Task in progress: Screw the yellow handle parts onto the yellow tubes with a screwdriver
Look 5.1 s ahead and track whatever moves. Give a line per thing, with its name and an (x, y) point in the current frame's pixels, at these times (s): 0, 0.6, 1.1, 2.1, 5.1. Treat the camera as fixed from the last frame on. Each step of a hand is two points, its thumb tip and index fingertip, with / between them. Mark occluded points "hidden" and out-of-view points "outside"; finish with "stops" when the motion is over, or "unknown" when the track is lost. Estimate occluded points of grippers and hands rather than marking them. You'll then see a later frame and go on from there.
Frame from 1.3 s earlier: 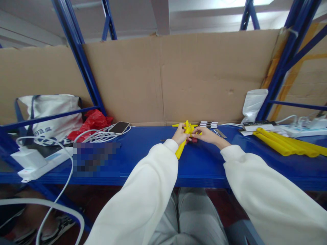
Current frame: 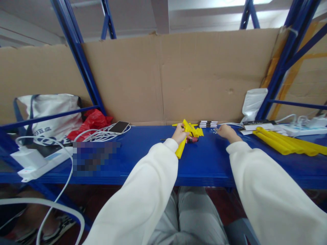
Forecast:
left hand: (190, 133)/(186, 124) (192, 128)/(187, 123) (195, 128)/(194, 123) (188, 129)/(183, 123) (195, 133)/(191, 126)
right hand: (217, 131)/(216, 132) (209, 122)/(207, 125) (198, 120)/(197, 121) (215, 124)/(208, 124) (216, 129)/(217, 131)

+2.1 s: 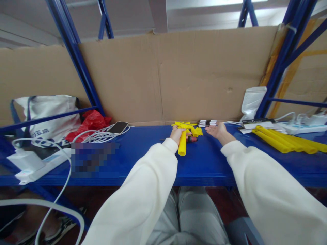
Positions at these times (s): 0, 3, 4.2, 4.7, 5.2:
left hand: (187, 128)/(182, 123) (194, 133)/(190, 125) (195, 132)/(192, 128) (191, 128)/(187, 125) (190, 129)/(187, 125)
right hand: (215, 123)/(207, 123) (215, 128)/(216, 130) (198, 127)/(197, 126) (202, 131)/(200, 130) (200, 133)/(199, 133)

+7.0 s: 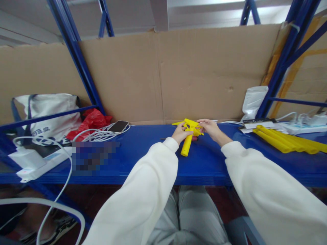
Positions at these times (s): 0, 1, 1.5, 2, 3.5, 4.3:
yellow T-shaped scraper handle: (189, 138) (204, 131) (181, 124) (178, 128) (174, 126) (174, 126)
left hand: (196, 133)/(187, 121) (205, 143)/(207, 132) (190, 123)/(188, 120) (181, 127)/(180, 124) (177, 134)/(184, 132) (176, 134)/(182, 131)
right hand: (197, 124)/(196, 121) (214, 120)/(213, 119) (203, 120)/(204, 119) (199, 124)/(201, 121) (199, 126)/(199, 123) (198, 126)/(198, 124)

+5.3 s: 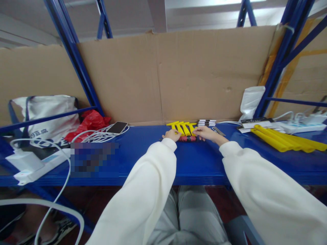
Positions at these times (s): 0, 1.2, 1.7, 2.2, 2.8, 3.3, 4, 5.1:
yellow T-shaped scraper handle: hidden (274, 140) (274, 140) (274, 140) (273, 140) (246, 107) (188, 125) (186, 135)
black and white cardboard sleeve: (254, 123) (254, 123) (254, 123) (253, 123) (252, 124) (244, 97) (188, 114) (181, 120)
left hand: (180, 133)/(179, 134) (179, 134)/(180, 131) (180, 134)/(182, 132) (180, 134)/(182, 132) (181, 134)/(182, 133) (185, 131)/(184, 122) (187, 125)/(186, 120) (179, 120)/(179, 119)
right hand: (193, 133)/(193, 135) (227, 121)/(227, 120) (246, 128)/(256, 127) unknown

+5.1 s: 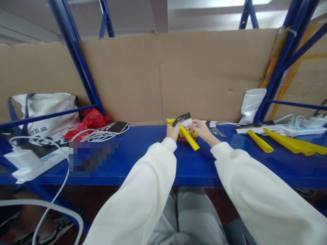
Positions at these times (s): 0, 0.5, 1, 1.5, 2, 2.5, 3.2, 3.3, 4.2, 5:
yellow T-shaped scraper handle: (186, 135) (164, 125) (163, 124) (169, 126) (175, 134) (180, 138) (179, 138) (179, 139) (179, 138) (176, 138)
black and white cardboard sleeve: (182, 121) (181, 124) (178, 123) (183, 123) (210, 117) (205, 120) (202, 119) (203, 120) hidden (208, 120)
left hand: (180, 121)/(180, 120) (163, 117)/(164, 115) (169, 119)/(161, 113) (169, 119)/(156, 117) (175, 127)/(167, 122) (181, 127)/(174, 122) (182, 128)/(178, 122) (182, 128)/(180, 122) (180, 126)/(180, 123) (176, 124)/(181, 127)
right hand: (184, 125)/(188, 124) (186, 120)/(193, 128) (185, 122)/(190, 127) (189, 118)/(195, 124) (217, 118)/(220, 114) (211, 117)/(212, 115) (202, 124)/(201, 118) (203, 124)/(201, 118) unknown

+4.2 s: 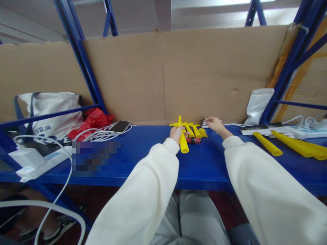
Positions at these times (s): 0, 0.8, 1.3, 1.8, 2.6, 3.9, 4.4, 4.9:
red and black screwdriver: (190, 140) (190, 141) (193, 132) (201, 126) (211, 119) (209, 120) (209, 120) (207, 122)

